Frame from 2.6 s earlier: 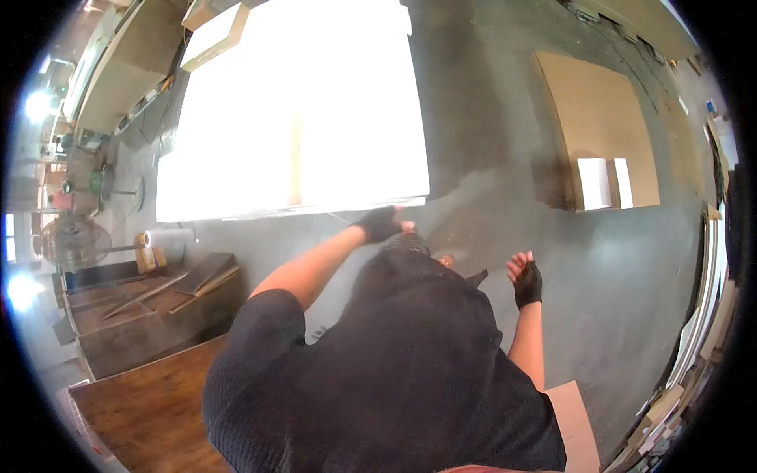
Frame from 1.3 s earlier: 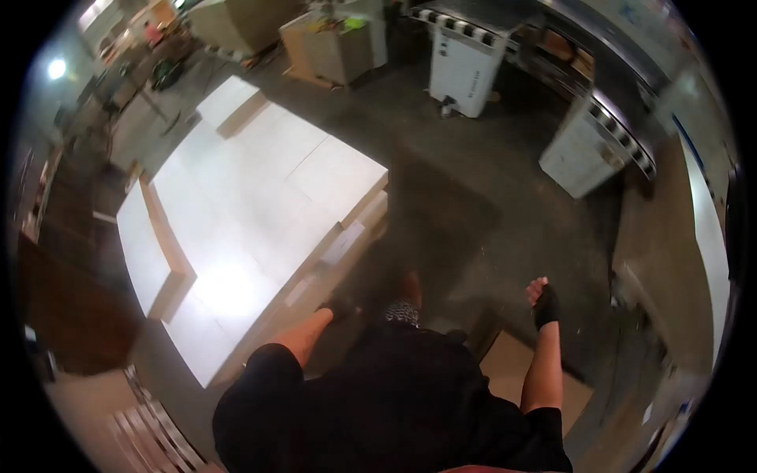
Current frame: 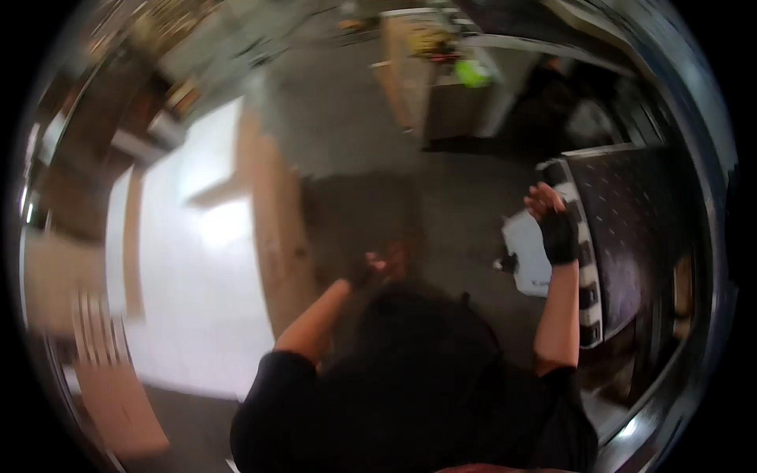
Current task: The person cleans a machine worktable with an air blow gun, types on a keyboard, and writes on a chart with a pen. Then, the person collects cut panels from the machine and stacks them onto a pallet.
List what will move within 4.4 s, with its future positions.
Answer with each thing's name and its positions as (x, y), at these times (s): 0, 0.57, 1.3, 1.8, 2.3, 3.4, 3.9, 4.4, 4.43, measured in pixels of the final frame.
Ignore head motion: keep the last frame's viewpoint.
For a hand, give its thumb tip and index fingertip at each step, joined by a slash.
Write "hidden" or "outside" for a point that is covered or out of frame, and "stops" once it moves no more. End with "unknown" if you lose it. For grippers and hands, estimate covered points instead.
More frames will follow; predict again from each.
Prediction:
left hand: (382, 269)/(376, 259) (475, 89)/(472, 87) (532, 6)/(530, 8) (558, 12)/(551, 13) (573, 16)/(566, 18) (634, 53)/(629, 52) (638, 60)/(632, 59) (632, 59)/(626, 56) (632, 59)/(625, 56)
right hand: (558, 198)/(542, 187) (629, 142)/(623, 139) (599, 38)/(596, 41) (598, 29)/(596, 30) (611, 38)/(609, 38) (641, 67)/(640, 71) (651, 72)/(647, 74) stops

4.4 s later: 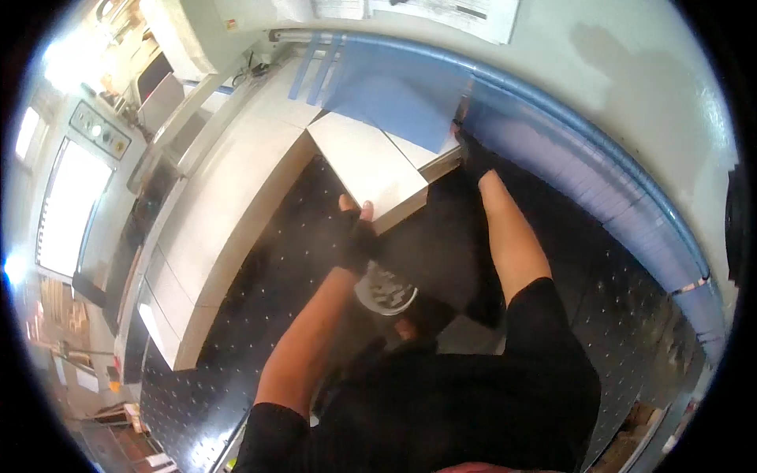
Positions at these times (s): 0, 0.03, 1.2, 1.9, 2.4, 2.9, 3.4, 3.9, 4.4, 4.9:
wide double stack of white cut panels: (378, 154) (379, 154) (213, 429) (169, 434) (145, 400) (144, 400) (152, 389) (155, 383) (155, 385) (146, 395)
narrow stack of white cut panels: (164, 335) (164, 335) (164, 335) (164, 335) (164, 335) (164, 335) (164, 335) (156, 349) (158, 345) (153, 359)
left hand: (368, 207)/(353, 198) (368, 207)/(352, 197) outside/(234, 461) (184, 470)/(176, 458) (151, 434)/(146, 422) (143, 431)/(142, 418) (145, 427)/(147, 416) stops
right hand: (459, 126)/(452, 125) (459, 129)/(452, 126) (234, 447)/(236, 417) (182, 436)/(175, 420) (155, 397)/(153, 383) (146, 404)/(151, 386) (174, 389)/(180, 376) (164, 387)/(182, 374) (156, 370)/(162, 356) (152, 383)/(152, 369)

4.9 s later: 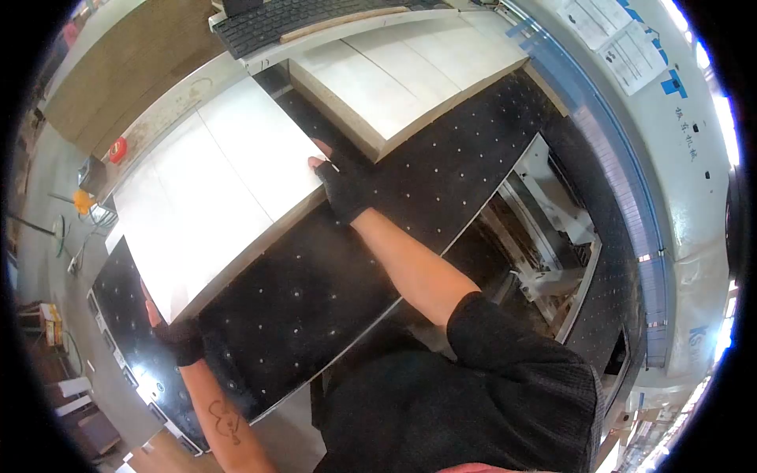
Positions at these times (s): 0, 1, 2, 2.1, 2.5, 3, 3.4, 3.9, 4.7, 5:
wide double stack of white cut panels: (189, 219) (182, 226) (234, 347) (248, 375) (247, 429) (245, 413) (236, 419) (241, 469) hidden hidden
narrow stack of white cut panels: (263, 147) (268, 145) (322, 263) (335, 300) (325, 367) (326, 347) (314, 351) (291, 407) hidden hidden
left hand: (147, 302)/(147, 274) (157, 296)/(147, 271) (212, 402)/(221, 389) (232, 433)/(242, 427) (236, 470)/(247, 461) (218, 449)/(242, 434) (218, 462)/(230, 445) outside unknown
right hand: (311, 160)/(313, 140) (312, 158)/(307, 138) (381, 294)/(363, 265) (396, 319)/(386, 319) (388, 380)/(367, 361) (370, 344)/(342, 355) (349, 350)/(323, 345) (336, 408)/(345, 413) unknown

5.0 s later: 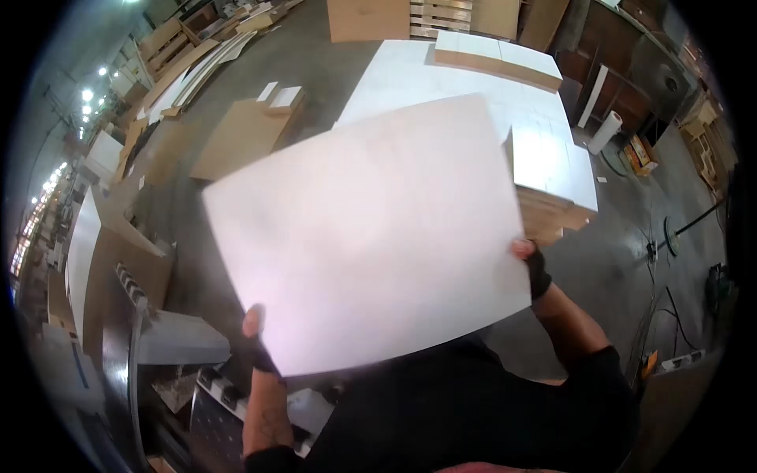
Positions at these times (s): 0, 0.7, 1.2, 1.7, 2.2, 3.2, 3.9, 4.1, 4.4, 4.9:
wide double stack of white cut panels: (325, 246) (227, 89) (260, 35) (307, 7) (370, 6) (405, 32) (403, 26) (404, 30) stops
narrow stack of white cut panels: (473, 207) (279, 74) (297, 31) (326, 12) (367, 17) (375, 32) stops
left hand: (250, 313)/(284, 288) (180, 115)/(198, 114) (225, 48)/(236, 49) (288, 6)/(297, 11) outside/(368, 3) (419, 28)/(415, 33) (415, 23)/(418, 26) (420, 29)/(424, 33) (418, 26)/(423, 32) (418, 18)/(430, 17)
right hand: (512, 241)/(495, 252) (292, 85)/(291, 91) (301, 36)/(297, 42) (322, 18)/(323, 21) (358, 29)/(358, 28) (367, 32)/(368, 31) (368, 25)/(373, 32) (369, 26)/(373, 33) (372, 28)/(376, 34) (375, 26)/(378, 33)

